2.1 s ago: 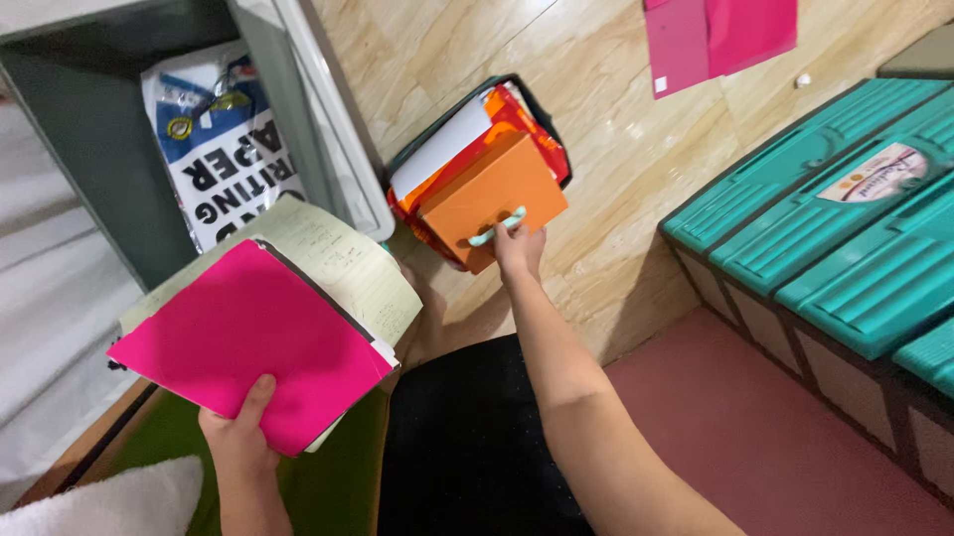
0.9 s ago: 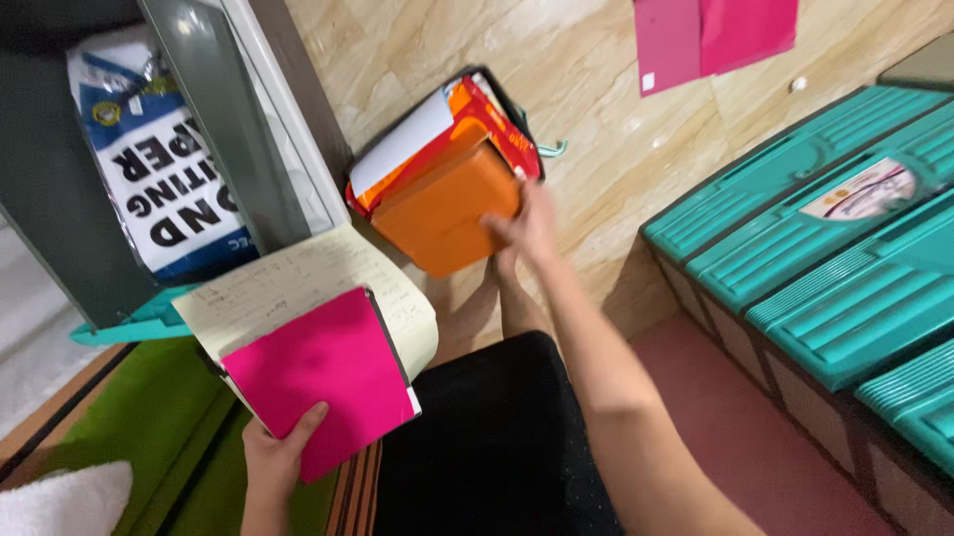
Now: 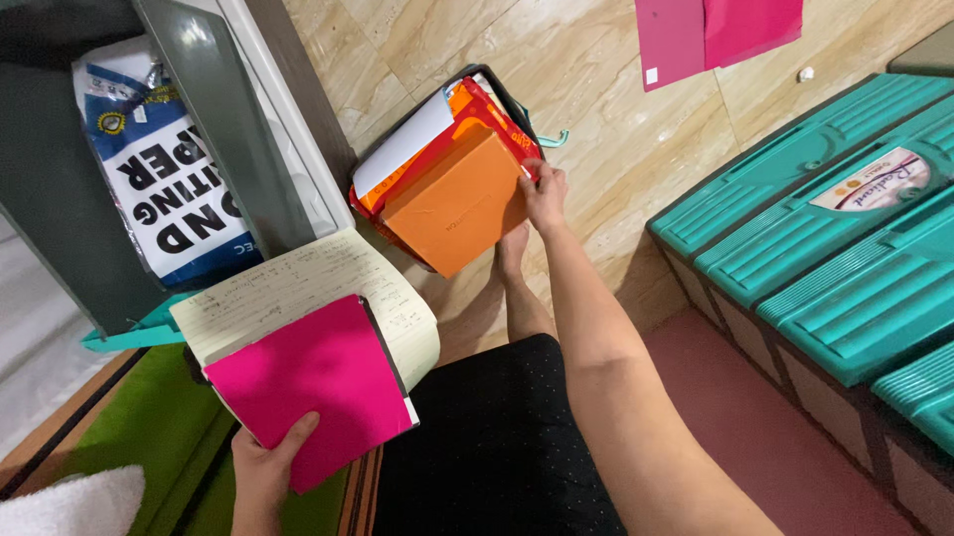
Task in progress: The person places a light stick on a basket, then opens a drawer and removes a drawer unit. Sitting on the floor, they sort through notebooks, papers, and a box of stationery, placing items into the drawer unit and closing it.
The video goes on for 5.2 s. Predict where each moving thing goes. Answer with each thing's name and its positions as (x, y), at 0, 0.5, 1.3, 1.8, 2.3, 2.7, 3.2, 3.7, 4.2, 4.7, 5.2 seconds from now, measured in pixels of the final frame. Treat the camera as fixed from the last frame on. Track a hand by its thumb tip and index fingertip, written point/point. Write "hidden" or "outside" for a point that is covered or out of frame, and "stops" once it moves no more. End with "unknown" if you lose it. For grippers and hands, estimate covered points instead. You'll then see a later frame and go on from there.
orange box: (459, 203) (455, 233) (608, 161) (614, 124) stops
pink notebook: (313, 387) (338, 376) (368, 342) (375, 343) (365, 368) (322, 394) (68, 512) outside (283, 440) (394, 385) (399, 379)
yellow handwritten sheets: (306, 283) (332, 274) (363, 248) (372, 254) (354, 279) (321, 291) (94, 372) (75, 398) (290, 328) (374, 316) (377, 311)
red Hard Copy paper pack: (465, 119) (465, 119) (465, 119) (465, 119) (450, 164) (458, 171) (153, 221) (153, 164) (164, 183) stops
left hand: (311, 415)/(302, 402) (334, 405)/(326, 392) (360, 378)/(353, 364) (366, 378)/(355, 365) (358, 401)/(350, 391) (323, 426)/(312, 410) (126, 532)/(83, 506) outside/(59, 519) (290, 464)/(287, 443) (385, 427)/(386, 419) (397, 420)/(394, 408)
right hand: (514, 180)/(527, 160) (484, 240)/(507, 211) (610, 204)/(582, 203) (504, 209)/(512, 205) (473, 204)/(487, 198) (473, 195)/(482, 175) (253, 250)/(249, 192) (202, 246)/(170, 186) (465, 191)/(467, 172) (480, 169)/(475, 131) (439, 150)/(428, 130)

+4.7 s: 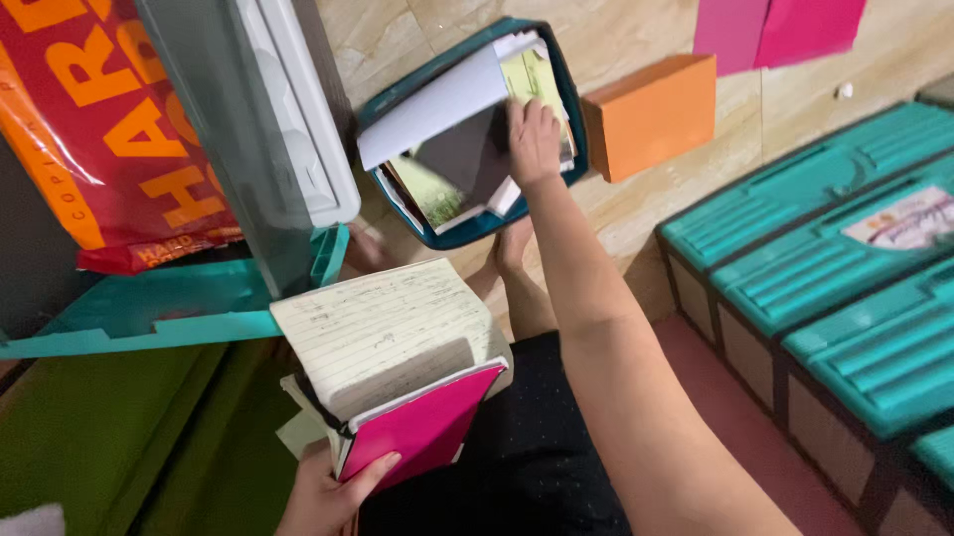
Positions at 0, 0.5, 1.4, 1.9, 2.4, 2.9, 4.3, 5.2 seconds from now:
pink notebook: (420, 423) (426, 414) (395, 432) outside outside outside (123, 85) (123, 85)
yellow handwritten sheets: (388, 325) (395, 319) (372, 313) (220, 352) outside outside (112, 241) (112, 241)
stack of black and green notebooks: (465, 161) (455, 152) (494, 180) (468, 239) outside outside hidden hidden
floral covered album: hidden hidden (523, 119) (523, 119) (523, 119) (523, 119) (523, 119) (484, 153)
left hand: (393, 458)/(391, 445) (405, 448)/(400, 431) (387, 461)/(387, 449) outside outside outside (362, 250)/(366, 240) (369, 242)/(369, 228)
right hand: (508, 149)/(510, 102) (460, 118)/(448, 91) (491, 200)/(471, 168) (528, 258)/(528, 194) (78, 285)/(107, 189) (216, 264)/(209, 231) (497, 114)/(489, 76) (478, 174)/(453, 101)

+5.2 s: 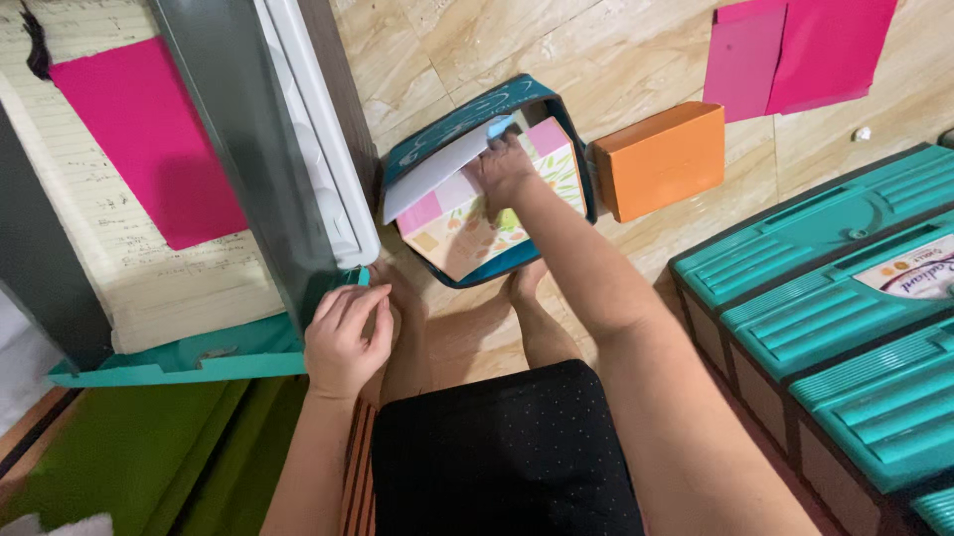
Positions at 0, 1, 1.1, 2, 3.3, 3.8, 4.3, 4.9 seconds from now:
floral covered album: (495, 205) (494, 296) (492, 315) (666, 204) (679, 199) stops
white paper sheets: (435, 171) (435, 171) (435, 171) (435, 171) (465, 182) (464, 169) (454, 158) (160, 174)
left hand: (383, 300)/(384, 289) (444, 339)/(424, 287) (480, 361)/(460, 296) (489, 313)/(496, 287) (447, 331)/(447, 308) (444, 335)/(444, 313) (439, 341)/(438, 320) (425, 310)/(416, 285)
right hand: (490, 223)/(468, 156) (528, 272)/(506, 265) (517, 275)/(492, 273) (660, 212)/(684, 192) (496, 209)/(509, 218) (481, 187)/(471, 195) (490, 190)/(492, 176) (511, 165)/(531, 134)

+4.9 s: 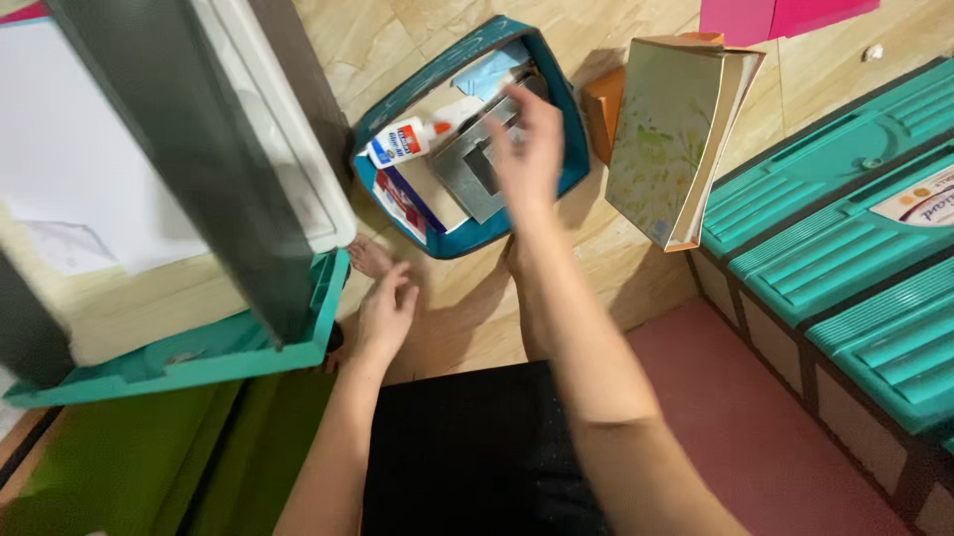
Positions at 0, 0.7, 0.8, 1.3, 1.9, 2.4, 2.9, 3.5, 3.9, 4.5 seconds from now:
yellow handwritten sheets: (142, 310) (142, 310) (142, 310) (142, 310) (142, 310) (142, 310) (151, 321) (168, 305) (135, 317) (152, 307)
white paper sheets: (82, 156) (82, 156) (82, 156) (82, 156) (82, 156) (78, 156) outside (12, 159) outside outside
teal fabric basket: (468, 138) (461, 150) (464, 148) (451, 165) stops
gray drawer with teal front: (142, 201) (142, 201) (142, 201) (142, 201) (142, 201) (34, 211) (46, 209) (43, 203) (42, 200) (51, 195)
left hand: (414, 288)/(402, 263) (404, 224)/(391, 229) (401, 223)/(392, 230) (435, 306)/(431, 271) (100, 315)/(82, 309) (71, 333)/(58, 313) stops
right hand: (490, 117)/(509, 77) (558, 131)/(562, 106) (560, 139)/(566, 115) (496, 193)/(516, 139) (194, 190)/(243, 142) (181, 182)/(255, 137) (129, 194)/(206, 134) (145, 167)/(199, 125) (120, 173)/(145, 123) (124, 174)/(173, 127)

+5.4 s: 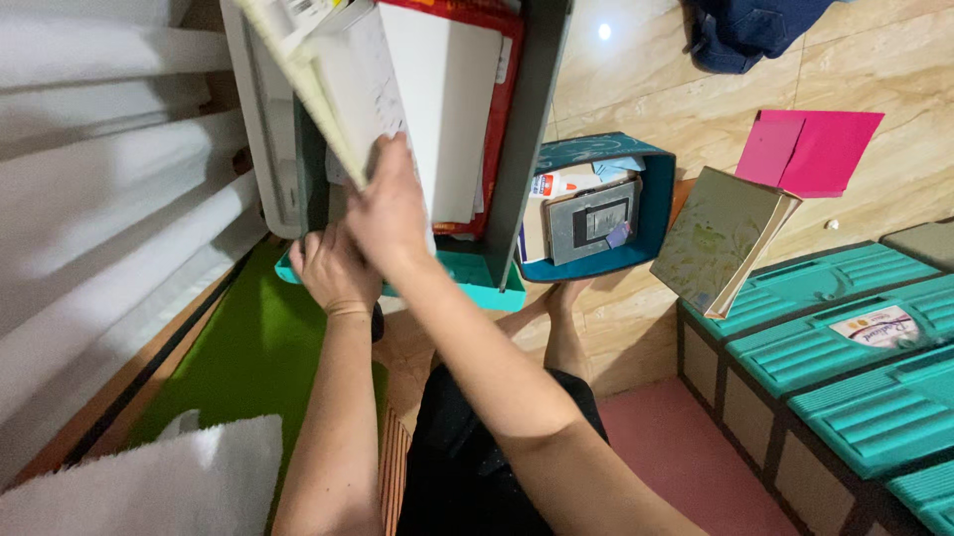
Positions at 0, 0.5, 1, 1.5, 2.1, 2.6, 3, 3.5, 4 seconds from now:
yellow handwritten sheets: (316, 92) (414, 224) (417, 222) (420, 235) (441, 255) (442, 373) (404, 404) (390, 391) (340, 344)
white paper sheets: (411, 97) (411, 94) (409, 91) (411, 95) (457, 89) (469, 173) (288, 330) (273, 338) (193, 261)
gray drawer with teal front: (425, 140) (423, 140) (423, 141) (428, 141) (384, 156) (289, 187) (289, 187) (437, 140) (469, 103)
left hand: (365, 235)/(356, 225) (359, 230)/(363, 215) (358, 231)/(362, 214) (359, 232)/(362, 212) (348, 222)/(334, 207) (276, 253)/(319, 220) (330, 385)/(333, 362) (309, 395)/(281, 371) (243, 332)/(228, 293)
right hand: (356, 177)/(393, 132) (441, 137)/(450, 145) (448, 123)/(455, 131) (432, 158)/(454, 139) (491, 182)/(516, 139) (538, 273)/(520, 212) (371, 382)/(361, 293) (441, 281)/(424, 252) (529, 244)/(505, 232)

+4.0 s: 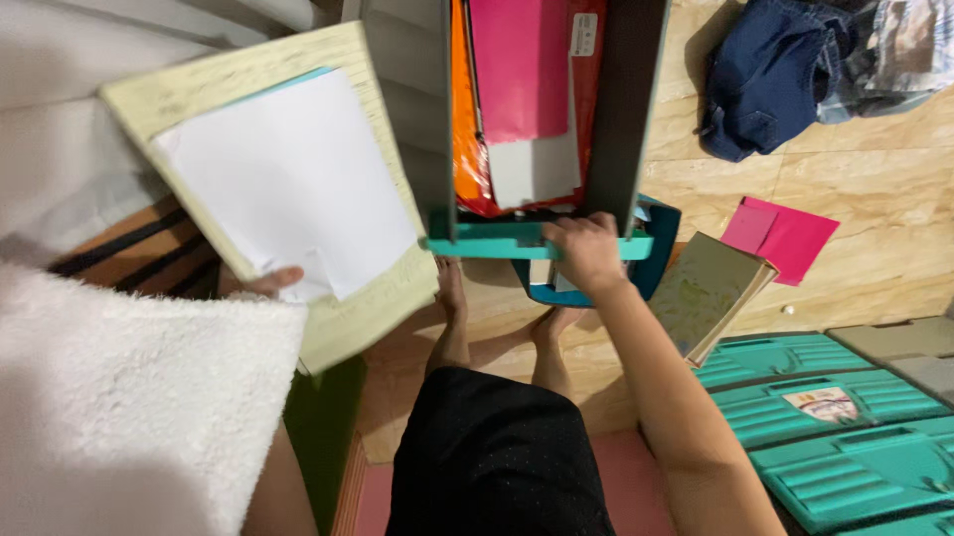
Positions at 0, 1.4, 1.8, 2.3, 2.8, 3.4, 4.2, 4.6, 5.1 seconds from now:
yellow handwritten sheets: (365, 313) (359, 245) stops
white paper sheets: (286, 186) (350, 132) stops
teal fabric basket: (604, 265) (604, 265) (604, 265) (599, 244) (622, 328) (616, 355) (541, 298) (568, 302) (571, 296)
white glue bottle with orange cap: (569, 218) (569, 218) (569, 218) (569, 218) (569, 218) (569, 218) (569, 218) (569, 218) (450, 272)
left hand: (295, 271)/(279, 236) (486, 303)/(481, 289) (519, 287)/(507, 265) (511, 261)/(498, 261) (520, 346)/(505, 359) (500, 374)/(487, 376) (443, 326)/(434, 323) (471, 332)/(450, 295) (505, 331)/(526, 281)
right hand: (566, 249)/(547, 234) (602, 289)/(625, 267) (639, 288)/(652, 277) (632, 279)/(639, 280) (661, 344)/(670, 352) (683, 357)/(693, 365) (618, 329)/(636, 334) (579, 292)/(573, 276) (544, 296)/(550, 291)

